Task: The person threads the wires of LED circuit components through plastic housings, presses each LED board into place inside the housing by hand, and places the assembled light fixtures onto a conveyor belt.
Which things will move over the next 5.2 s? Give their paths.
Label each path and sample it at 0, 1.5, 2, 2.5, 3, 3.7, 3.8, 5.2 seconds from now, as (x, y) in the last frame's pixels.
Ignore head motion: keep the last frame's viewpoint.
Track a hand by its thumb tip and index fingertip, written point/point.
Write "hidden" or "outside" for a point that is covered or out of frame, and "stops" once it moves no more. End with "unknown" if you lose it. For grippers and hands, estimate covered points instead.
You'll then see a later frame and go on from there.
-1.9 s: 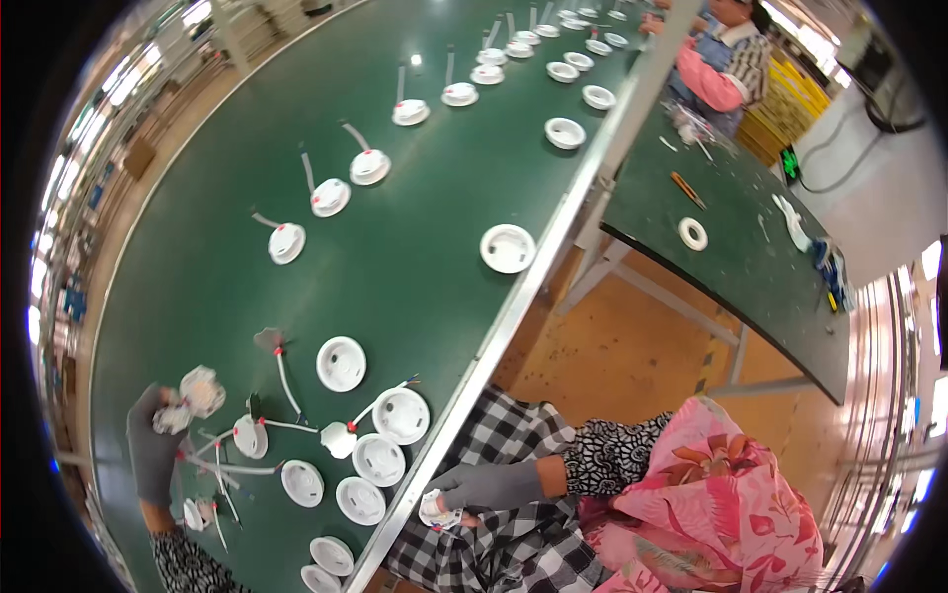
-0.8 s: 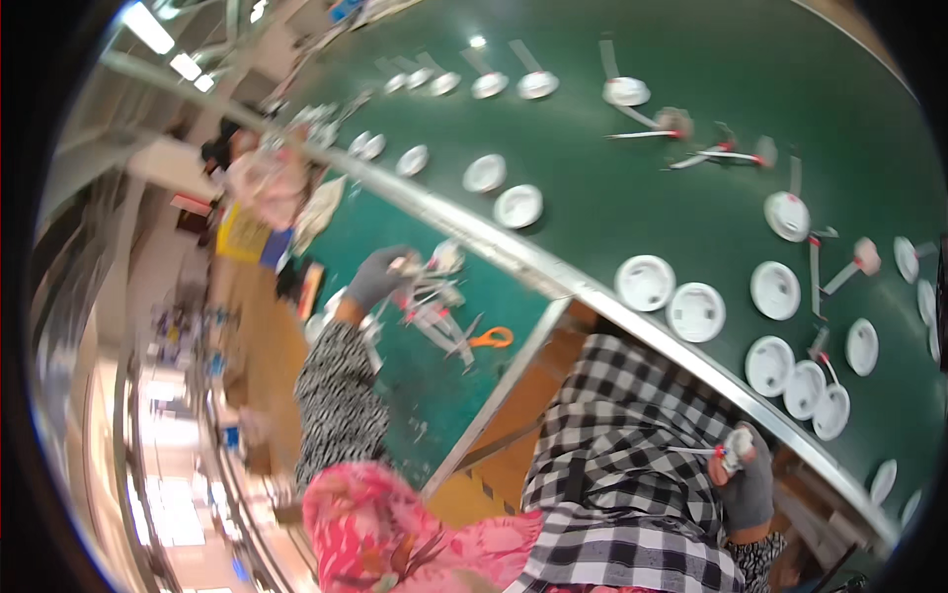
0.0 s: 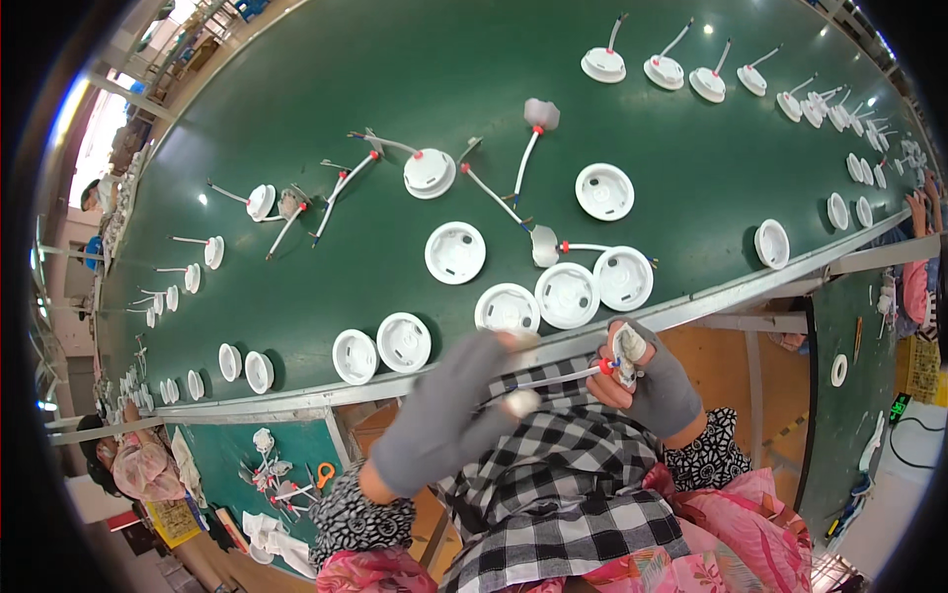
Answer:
LED board with white cable: (627, 353) (571, 330) (540, 352) (614, 405) (503, 427) (463, 435) (466, 437) (485, 460)
round white plastic housing: (455, 252) (499, 329) (532, 426) (457, 417) (476, 428) (459, 429) (459, 430) (481, 453)
left hand: (530, 401)/(528, 339) (468, 330)/(481, 312) (537, 487)/(517, 379) (484, 443)/(425, 387) (492, 450)/(443, 398) (489, 457)/(426, 402) (488, 458)/(424, 403) (455, 464)/(459, 452)
right hand: (637, 332)/(618, 359) (580, 336)/(564, 316) (553, 350)/(534, 359) (601, 422)/(603, 416) (505, 428)/(498, 428) (483, 450)/(481, 418) (485, 457)/(486, 418) (473, 498)/(487, 406)

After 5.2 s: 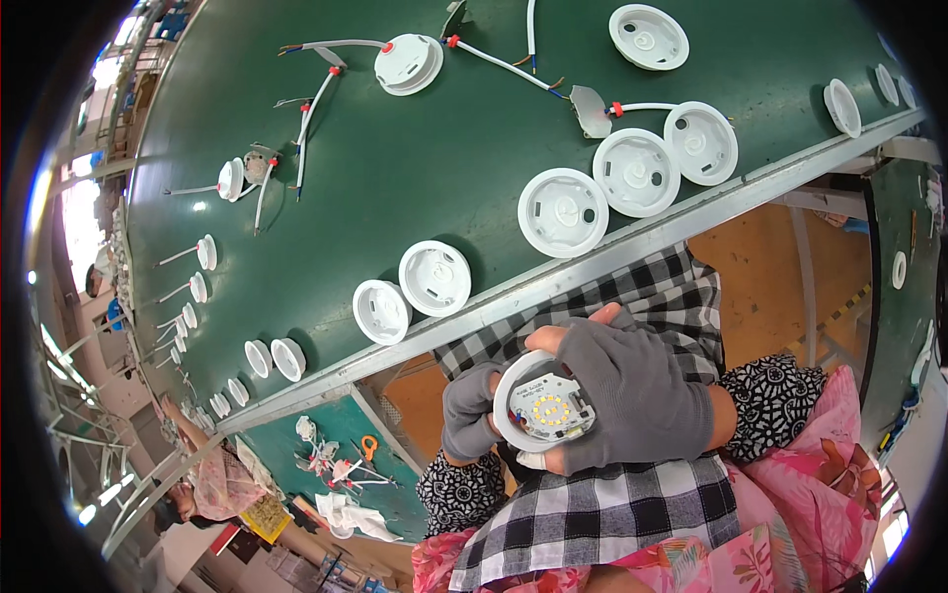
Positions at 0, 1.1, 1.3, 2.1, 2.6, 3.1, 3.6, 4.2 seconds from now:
LED board with white cable: (550, 408) hidden hidden (553, 432) (559, 435) (547, 423) (550, 432) (561, 433)
round white plastic housing: (542, 402) (614, 457) (609, 455) (553, 433) (559, 436) (547, 424) (551, 434) (561, 433)
left hand: (514, 418)/(516, 399) (588, 476)/(595, 472) (585, 479)/(593, 471) (572, 484)/(552, 385) (574, 494)/(560, 390) (569, 467)/(536, 383) (556, 468)/(549, 393) (566, 463)/(556, 393)
right hand: (542, 463)/(539, 343) (614, 497)/(590, 449) (603, 489)/(587, 441) (589, 451)/(556, 437) (596, 459)/(577, 456) (585, 442)/(562, 434) (568, 435)/(576, 403) (567, 416)/(570, 419)

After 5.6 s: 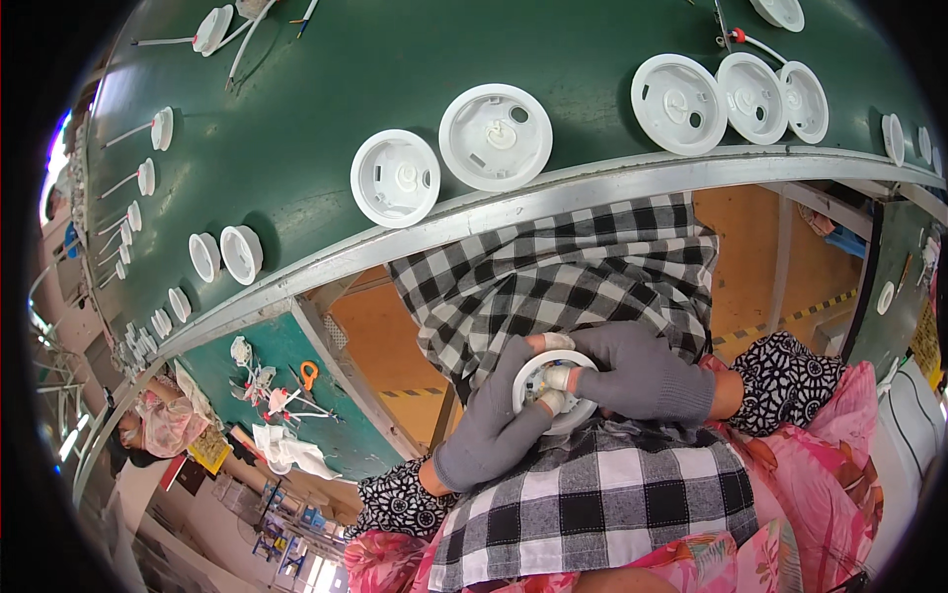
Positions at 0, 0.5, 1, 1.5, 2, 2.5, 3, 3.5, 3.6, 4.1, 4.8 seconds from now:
LED board with white cable: (552, 390) (537, 370) (544, 375) (533, 366) (535, 376) (538, 371) (534, 362) (547, 331) (523, 308) (527, 316) (540, 328)
round white plastic housing: (554, 391) (540, 373) (547, 378) (536, 369) (538, 378) (541, 374) (537, 365) (551, 331) (523, 310) (529, 317) (543, 328)
left hand: (553, 398)/(558, 343) (549, 390)/(538, 325) (557, 391)/(551, 337) (547, 380)/(541, 326) (547, 390)/(544, 332) (551, 388)/(540, 327) (550, 371)/(523, 322) (541, 351)/(545, 282) (523, 331)/(515, 264) (566, 377)/(535, 263) (475, 314)/(555, 274)
right hand: (559, 379)/(547, 362) (550, 358)/(556, 360) (555, 365)/(557, 363) (545, 357)/(554, 364) (547, 366)/(545, 364) (547, 367)/(548, 367) (554, 345)/(554, 340) (570, 320)/(565, 299) (571, 320)/(563, 287) (589, 298)/(573, 258) (546, 321)/(550, 275)

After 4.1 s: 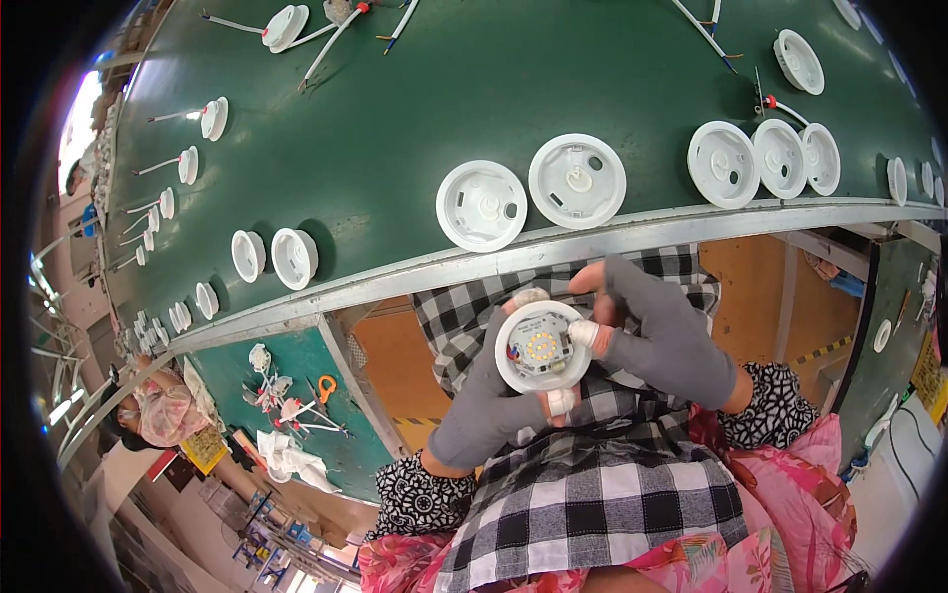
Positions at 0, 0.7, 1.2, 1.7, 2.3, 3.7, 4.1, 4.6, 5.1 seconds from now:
LED board with white cable: (541, 345) (551, 357) (552, 356) (549, 341) (558, 320) (563, 363) (568, 371) (572, 376) (567, 366)
round white plastic housing: (542, 347) (554, 357) (555, 356) (550, 341) (559, 320) (564, 366) (568, 372) (572, 378) (566, 367)
left hand: (571, 399)/(550, 301) (498, 338)/(567, 311) (499, 340)/(553, 302) (550, 353)/(541, 302) (548, 346)/(542, 293) (561, 374)/(562, 324) (555, 372)/(558, 339) (553, 365)/(562, 337) (557, 375)/(561, 338)
right hand: (595, 333)/(584, 297) (556, 351)/(562, 312) (549, 340)/(545, 325) (560, 337)/(552, 317) (570, 324)/(560, 313) (567, 361)/(572, 350) (573, 366)/(565, 344) (580, 363)/(572, 352) (567, 360)/(572, 354)

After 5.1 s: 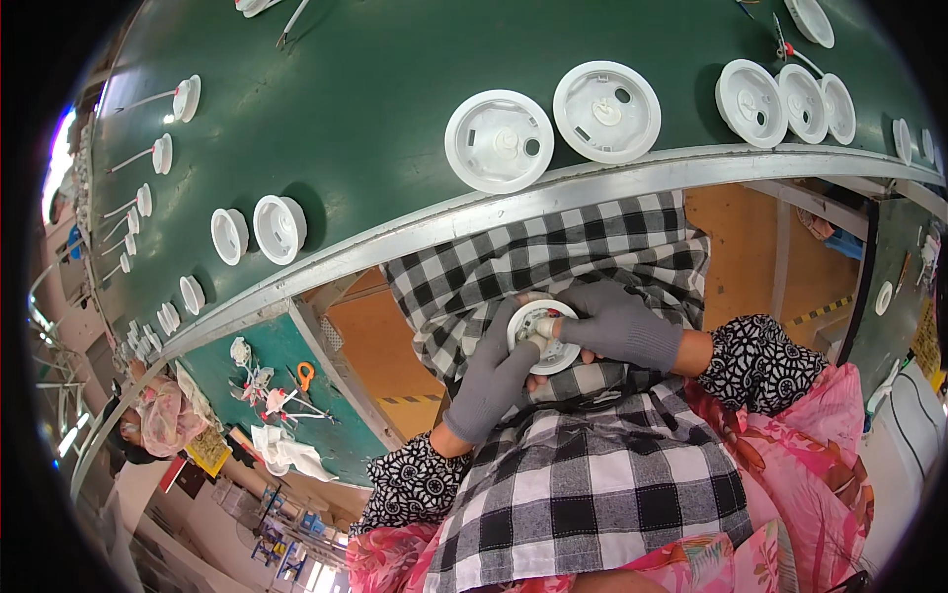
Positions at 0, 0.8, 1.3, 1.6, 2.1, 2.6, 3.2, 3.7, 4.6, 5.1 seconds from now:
LED board with white cable: (544, 335) (539, 321) (545, 336) (545, 331) (549, 345) (556, 343) (495, 314) (499, 307) (510, 302) (503, 308)
round white plastic housing: (544, 337) (539, 323) (546, 337) (545, 334) (549, 345) (556, 344) (495, 319) (499, 307) (510, 304) (503, 308)
left hand: (533, 346)/(537, 306) (533, 331)/(537, 298) (532, 335)/(541, 303) (533, 331)/(540, 298) (537, 346)/(543, 298) (557, 357)/(553, 301) (498, 327)/(487, 269) (492, 315)/(494, 272) (497, 299)/(494, 264) (488, 310)/(491, 259)
right hand: (543, 329)/(550, 322) (543, 315)/(545, 324) (557, 322)/(563, 318) (555, 319)/(557, 316) (560, 343)/(559, 319) (562, 341)/(565, 322) (534, 334)/(529, 311) (534, 315)/(527, 291) (532, 290)/(529, 272) (530, 298)/(515, 280)

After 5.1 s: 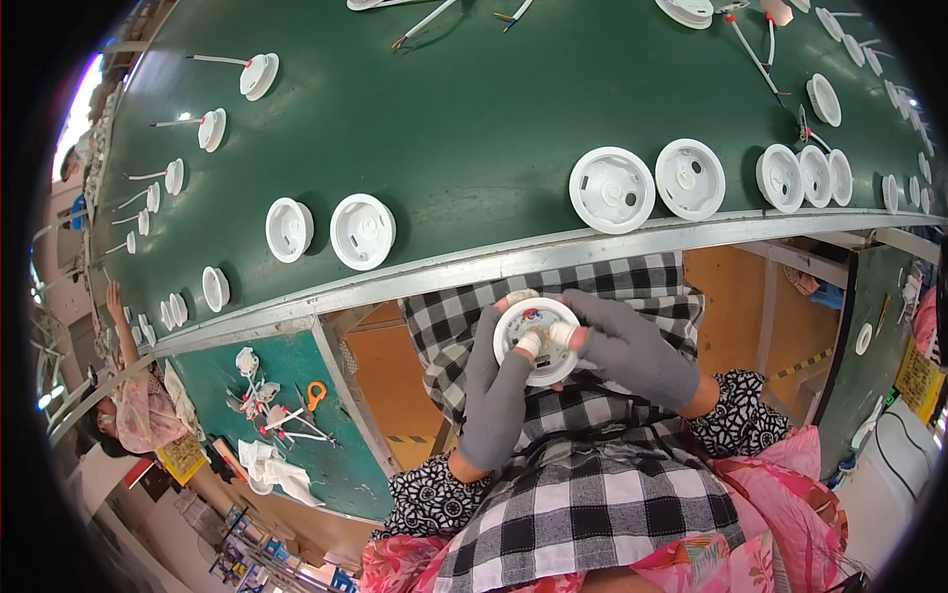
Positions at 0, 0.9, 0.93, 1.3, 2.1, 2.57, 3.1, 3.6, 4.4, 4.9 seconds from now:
LED board with white cable: (536, 341) (569, 344) (569, 344) (560, 356) (549, 353) (557, 354) (558, 366) (538, 351) (383, 488) (389, 480)
round white plastic housing: (536, 341) (570, 346) (570, 346) (561, 356) (550, 355) (558, 354) (559, 368) (540, 353) (382, 486) (387, 479)
orange-handled scissors: (314, 397) (314, 397) (314, 397) (314, 397) (314, 397) (314, 397) (314, 397) (314, 397) (299, 401) (290, 403)
left hand: (525, 341)/(527, 297) (575, 388)/(544, 301) (582, 397)/(546, 302) (592, 403)/(544, 315) (580, 394)/(528, 314) (587, 394)/(536, 316) (587, 405)/(538, 326) (574, 393)/(506, 320) (385, 526)/(380, 443) (370, 518)/(400, 433)
right hand: (564, 333)/(546, 318) (583, 300)/(557, 291) (582, 298)/(557, 290) (571, 328)/(556, 309) (564, 349)/(547, 322) (555, 353)/(540, 330) (555, 361)/(538, 343) (558, 375)/(535, 338) (324, 411)/(310, 403) (303, 403)/(292, 381)

